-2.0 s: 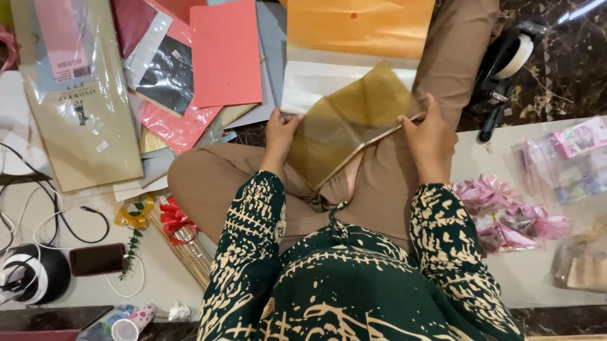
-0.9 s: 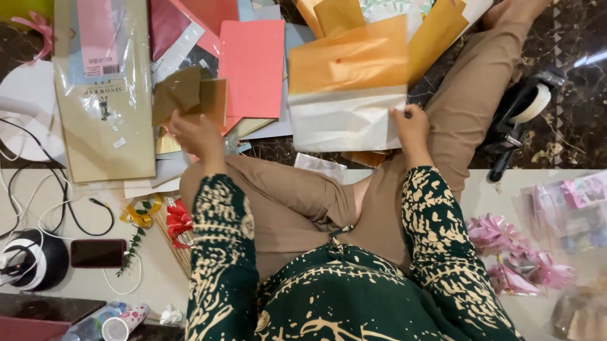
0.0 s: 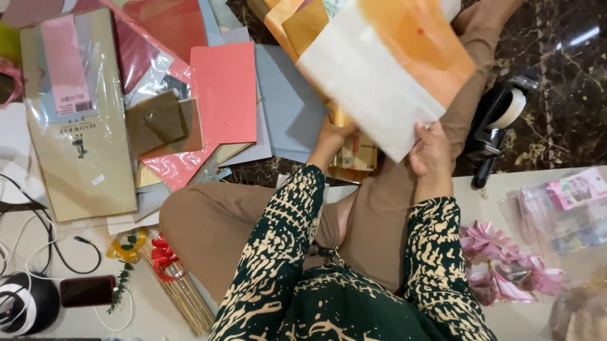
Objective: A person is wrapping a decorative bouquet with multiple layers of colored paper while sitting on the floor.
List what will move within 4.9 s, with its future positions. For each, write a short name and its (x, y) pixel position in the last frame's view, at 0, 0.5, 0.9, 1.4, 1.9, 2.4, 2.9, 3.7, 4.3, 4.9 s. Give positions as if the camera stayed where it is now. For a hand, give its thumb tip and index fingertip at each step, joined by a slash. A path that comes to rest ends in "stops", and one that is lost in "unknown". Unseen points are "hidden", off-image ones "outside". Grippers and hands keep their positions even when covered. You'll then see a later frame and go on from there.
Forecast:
orange and white wrapping sheet: (387, 68) (315, 114) (321, 115) (315, 119) (317, 116) (317, 120) (321, 121) (344, 162) (318, 155) (279, 164)
gold-wrapped bouquet: (308, 38) (288, 42) (292, 49) stops
small red sticker: (417, 33) (310, 82) (315, 83) (306, 89) (308, 87) (306, 91) (313, 94) (334, 179) (336, 174) (333, 187)
left hand: (367, 123)/(343, 116) (295, 131)/(299, 129) (242, 147)/(259, 139) (272, 148)/(242, 137) (334, 147)/(323, 121) (291, 130)/(257, 113) (254, 130)/(256, 129) (295, 187)/(316, 164) (311, 195)/(318, 178) (314, 200)/(315, 181)
right hand: (421, 121)/(428, 109) (363, 138)/(367, 123) (370, 132)/(380, 118) (368, 133)/(380, 118) (370, 134)/(379, 119) (368, 117)/(383, 104) (388, 125)/(398, 109) (439, 141)/(445, 110) (325, 195)/(343, 161) (332, 195)/(335, 176)

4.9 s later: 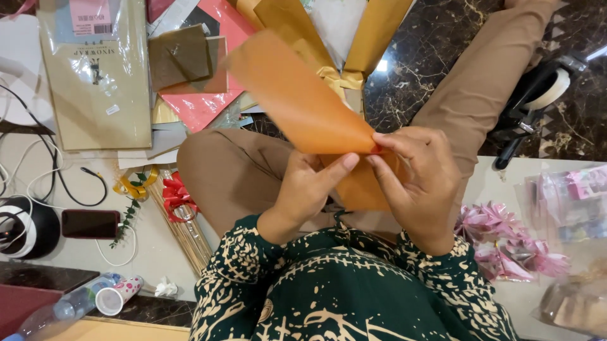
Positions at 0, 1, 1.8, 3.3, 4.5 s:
orange and white wrapping sheet: (318, 118) (321, 166) (327, 171) (315, 130) (290, 126)
left hand: (351, 162)/(353, 142) (352, 164)/(355, 147) (298, 154)/(300, 142) (323, 140)/(304, 127) (292, 136)/(286, 119)
right hand: (373, 158)/(382, 136) (369, 153)/(376, 140) (374, 144)/(374, 147) (447, 157)/(448, 155) (510, 176)/(508, 176)

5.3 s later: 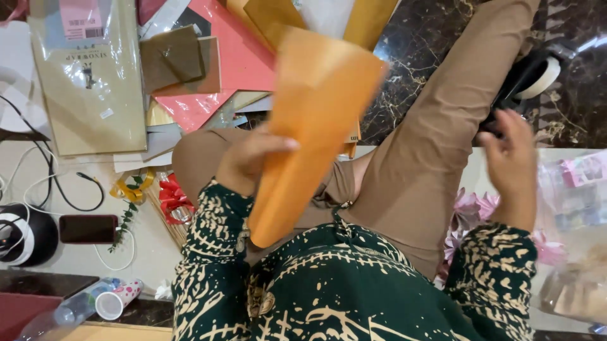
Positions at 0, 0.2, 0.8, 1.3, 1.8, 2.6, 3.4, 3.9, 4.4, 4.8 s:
orange and white wrapping sheet: (308, 133) (349, 167) (377, 101) (338, 84) (338, 68) (338, 77) (333, 77) (333, 77) (327, 78) (322, 79)
left hand: (288, 149)/(301, 130) (336, 180)/(332, 179) (287, 118)/(296, 93) (284, 86)/(282, 82) (277, 79)/(276, 89) (361, 110)/(356, 79) (359, 112)/(350, 75) (365, 116)/(354, 78) (361, 119)/(345, 76) (351, 110)/(345, 76)
right hand: (484, 136)/(499, 112) (439, 165)/(451, 92) (459, 81)/(463, 77) (388, 76)/(397, 72) (395, 53)/(401, 61) (393, 62)/(398, 69) (391, 75)/(386, 82) (382, 78)/(377, 86) (377, 76)/(371, 83) (363, 102)/(364, 86)

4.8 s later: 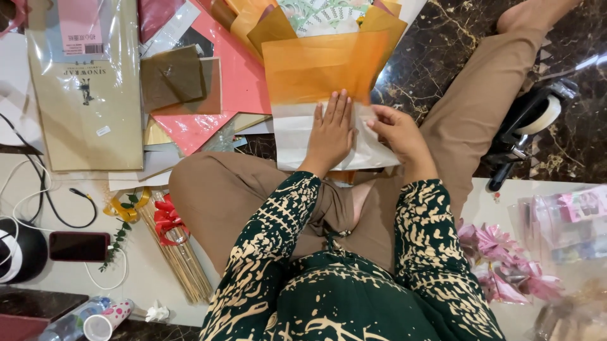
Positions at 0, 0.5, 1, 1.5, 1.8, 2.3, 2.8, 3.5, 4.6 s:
orange and white wrapping sheet: (327, 101) (329, 104) (328, 101) (312, 106) (314, 104) (333, 106) (326, 106) (315, 104) (317, 106)
left hand: (355, 131)/(350, 99) (352, 130)/(344, 111) (360, 150)/(351, 120) (341, 156)/(330, 114) (333, 137)/(330, 111) (358, 153)/(346, 118) (347, 140)/(356, 120) (358, 128)/(345, 92) (354, 124)/(359, 99)
right hand: (367, 125)/(369, 109) (363, 134)/(362, 119) (377, 118)/(376, 111) (352, 121)/(349, 118) (355, 119)/(350, 115) (369, 127)/(367, 126) (356, 123)/(363, 114) (355, 161)/(355, 156) (352, 157)/(360, 137)

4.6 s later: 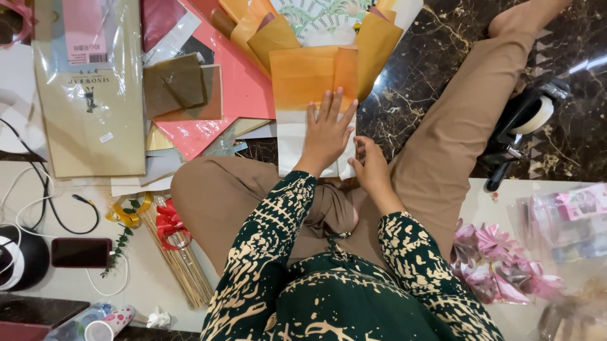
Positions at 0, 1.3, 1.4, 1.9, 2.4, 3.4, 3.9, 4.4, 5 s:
orange and white wrapping sheet: (315, 109) (342, 116) (342, 115) (340, 121) (351, 107) (350, 85) stops
left hand: (352, 127)/(357, 102) (305, 111)/(288, 99) (306, 118)/(305, 128) (311, 125)/(323, 124) (288, 119)/(319, 116) (284, 128)/(286, 119) (302, 139)/(306, 129) (309, 135)/(292, 122) (291, 120)/(291, 119)
right hand: (351, 159)/(358, 139) (376, 100)/(374, 103) (381, 99)/(377, 100) (376, 101)/(371, 101) (383, 97)/(376, 102) (386, 112)/(398, 111) (387, 112)/(400, 112) (387, 116)/(396, 118) (384, 118)/(390, 122)

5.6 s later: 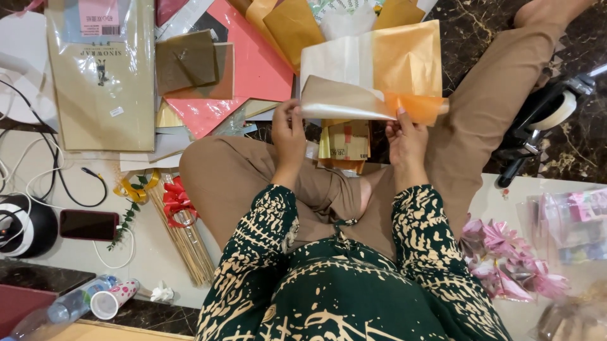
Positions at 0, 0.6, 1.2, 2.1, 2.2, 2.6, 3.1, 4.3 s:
orange and white wrapping sheet: (372, 76) (333, 83) (328, 87) (328, 92) (328, 92) (310, 96) (333, 104) (369, 132)
left hand: (296, 106)/(296, 102) (322, 116)/(306, 110) (309, 117)/(297, 111) (311, 119)/(308, 106) (309, 118)/(305, 105) (310, 117)/(309, 101) (323, 134)/(321, 112) (329, 128)/(325, 111)
right hand: (403, 107)/(409, 111) (375, 114)/(377, 116) (367, 128)/(372, 123) (363, 141)/(387, 105) (364, 142)/(384, 106) (358, 144)/(368, 128) (360, 154)/(386, 98) (378, 138)/(403, 115)

